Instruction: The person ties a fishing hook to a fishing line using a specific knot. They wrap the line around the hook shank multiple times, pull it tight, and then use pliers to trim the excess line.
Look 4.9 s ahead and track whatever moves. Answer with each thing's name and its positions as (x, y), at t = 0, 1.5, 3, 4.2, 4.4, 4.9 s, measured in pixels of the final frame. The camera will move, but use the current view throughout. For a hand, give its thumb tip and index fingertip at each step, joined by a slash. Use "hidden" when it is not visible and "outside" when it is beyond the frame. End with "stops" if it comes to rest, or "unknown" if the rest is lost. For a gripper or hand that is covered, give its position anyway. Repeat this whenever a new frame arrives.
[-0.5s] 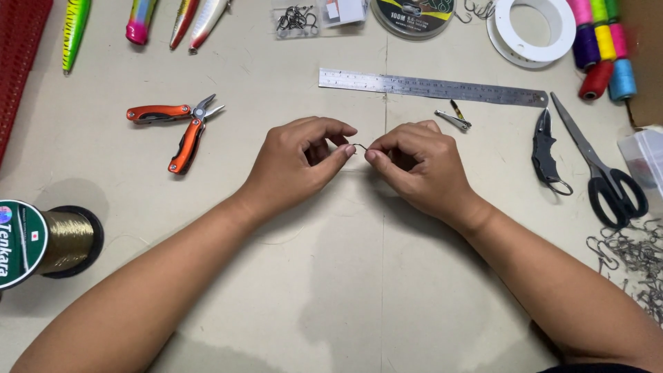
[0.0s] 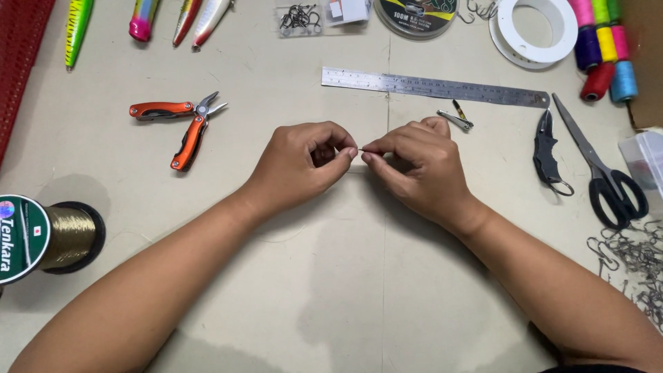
small dark fishing hook tied to clear line: (359, 150) (364, 150) (362, 151) (365, 161) stops
metal nail clipper: (456, 118) (456, 118) (428, 112) (386, 145) stops
left hand: (349, 152)/(353, 149) (354, 151)/(363, 147) (348, 146)/(359, 145) (353, 157)/(365, 157) stops
right hand: (367, 151)/(364, 149) (378, 143)/(377, 140) (426, 126)/(423, 106) (390, 156)/(393, 124) stops

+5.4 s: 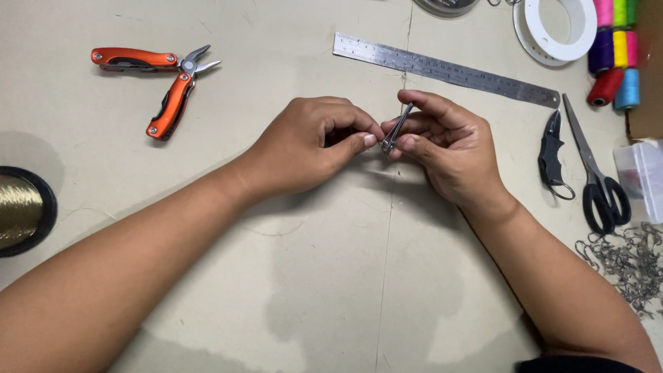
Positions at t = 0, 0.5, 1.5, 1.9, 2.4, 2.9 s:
metal nail clipper: (396, 130) (391, 130) (392, 136) (393, 139) (492, 76) hidden
left hand: (372, 138)/(380, 141) (371, 140)/(378, 143) (371, 137)/(378, 144) (370, 136)/(377, 144) (370, 130)/(380, 133) (367, 122)/(377, 116)
right hand: (401, 143)/(402, 96) (396, 140)/(395, 97) (391, 147)/(399, 119) (390, 146)/(396, 129) (467, 93)/(490, 47) (417, 156)/(413, 141)

